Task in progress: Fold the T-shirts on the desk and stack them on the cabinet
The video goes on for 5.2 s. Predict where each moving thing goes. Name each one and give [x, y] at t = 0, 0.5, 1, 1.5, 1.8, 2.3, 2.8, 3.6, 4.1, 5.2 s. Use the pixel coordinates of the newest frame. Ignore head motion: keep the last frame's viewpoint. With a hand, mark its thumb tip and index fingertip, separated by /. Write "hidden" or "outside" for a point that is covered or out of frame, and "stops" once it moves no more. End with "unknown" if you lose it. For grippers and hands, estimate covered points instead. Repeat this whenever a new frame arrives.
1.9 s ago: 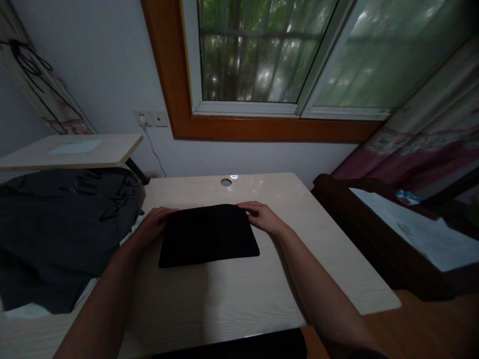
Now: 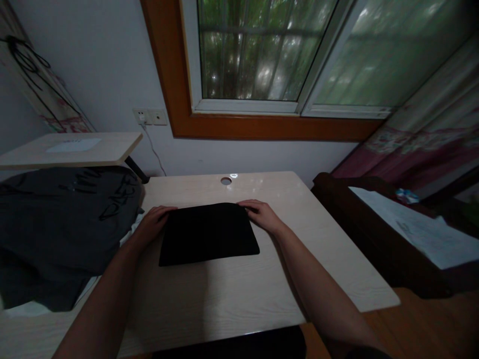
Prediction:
left hand: [169, 214]/[177, 210] [168, 215]/[176, 210] [168, 214]/[176, 210] [168, 213]/[175, 212] [167, 212]/[173, 211] [167, 211]/[173, 211] [176, 213]/[181, 206] [193, 223]/[193, 210] [169, 221]/[175, 210] [163, 230]/[174, 217]
right hand: [247, 211]/[238, 206] [246, 210]/[238, 206] [247, 209]/[238, 206] [247, 208]/[239, 206] [248, 206]/[242, 205] [248, 207]/[242, 206] [245, 205]/[237, 202] [219, 218]/[218, 203] [249, 215]/[243, 204] [250, 224]/[241, 216]

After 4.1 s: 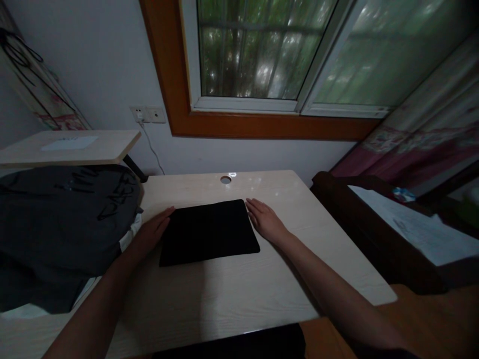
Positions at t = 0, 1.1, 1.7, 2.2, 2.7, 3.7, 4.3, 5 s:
folded black T-shirt: [210, 232] [210, 232] [210, 232] [209, 233] [209, 233] [229, 250] [228, 250] [235, 244]
left hand: [169, 220]/[174, 209] [163, 230]/[174, 216] [163, 229]/[174, 215] [159, 226]/[170, 212] [157, 228]/[164, 207] [182, 240]/[184, 216] [181, 236]/[181, 213] [177, 231]/[179, 211]
right hand: [249, 214]/[243, 203] [251, 223]/[242, 215] [255, 214]/[245, 209] [234, 203]/[232, 200] [231, 213]/[239, 210] [258, 250]/[264, 247] [221, 214]/[231, 219] [230, 211]/[241, 213]

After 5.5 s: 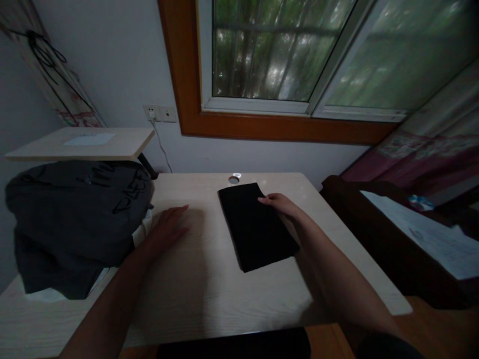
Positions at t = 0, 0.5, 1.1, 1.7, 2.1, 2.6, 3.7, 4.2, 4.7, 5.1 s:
folded black T-shirt: [256, 225] [261, 223] [261, 223] [262, 223] [262, 223] [265, 220] [317, 215] [322, 215] stops
right hand: [258, 199]/[265, 206] [266, 200]/[270, 208] [263, 196]/[269, 184] [219, 214]/[225, 193] [203, 230]/[214, 209] [217, 215]/[228, 198] [272, 205]/[280, 192] [279, 208]/[285, 193] [270, 214]/[272, 197] [280, 207]/[286, 193]

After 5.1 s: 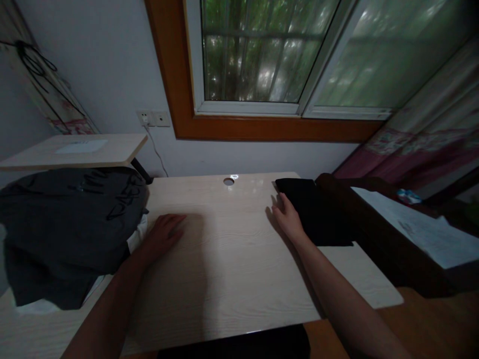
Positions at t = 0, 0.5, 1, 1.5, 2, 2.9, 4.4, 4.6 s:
right hand: [274, 206]/[279, 193] [273, 207]/[277, 194] [271, 211]/[269, 196] [270, 213]/[270, 199] [267, 214]/[265, 201] [261, 215]/[260, 205] stops

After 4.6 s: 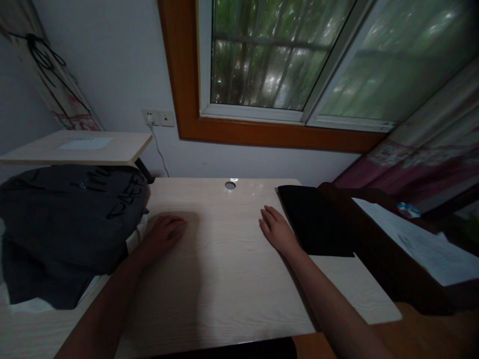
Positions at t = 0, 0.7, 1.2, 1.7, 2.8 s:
left hand: [181, 232]/[186, 223] [181, 232]/[186, 223] [181, 233]/[186, 224] [180, 233]/[186, 224] [125, 212]/[84, 200]

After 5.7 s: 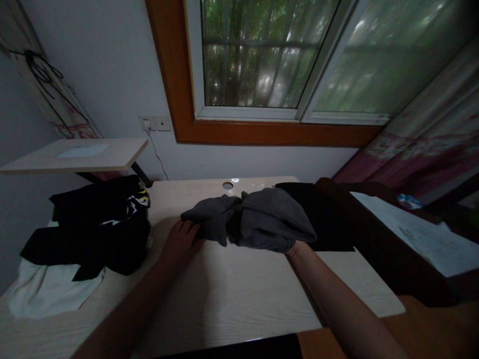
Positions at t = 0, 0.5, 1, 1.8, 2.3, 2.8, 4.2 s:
grey T-shirt with black lettering: [254, 217] [246, 208] [228, 210] [224, 216] [221, 225] [222, 224] [215, 243]
left hand: [202, 238]/[202, 225] [186, 225]/[189, 223] [172, 219]/[174, 221] [153, 223]/[140, 215] [146, 217]/[131, 212] [208, 265]/[218, 247] [188, 230]/[197, 228]
right hand: [280, 213]/[263, 215] [283, 204]/[274, 200] [269, 215]/[270, 209] [293, 208]/[293, 206] [287, 208]/[293, 199] [265, 215]/[259, 209] [239, 238]/[227, 233]

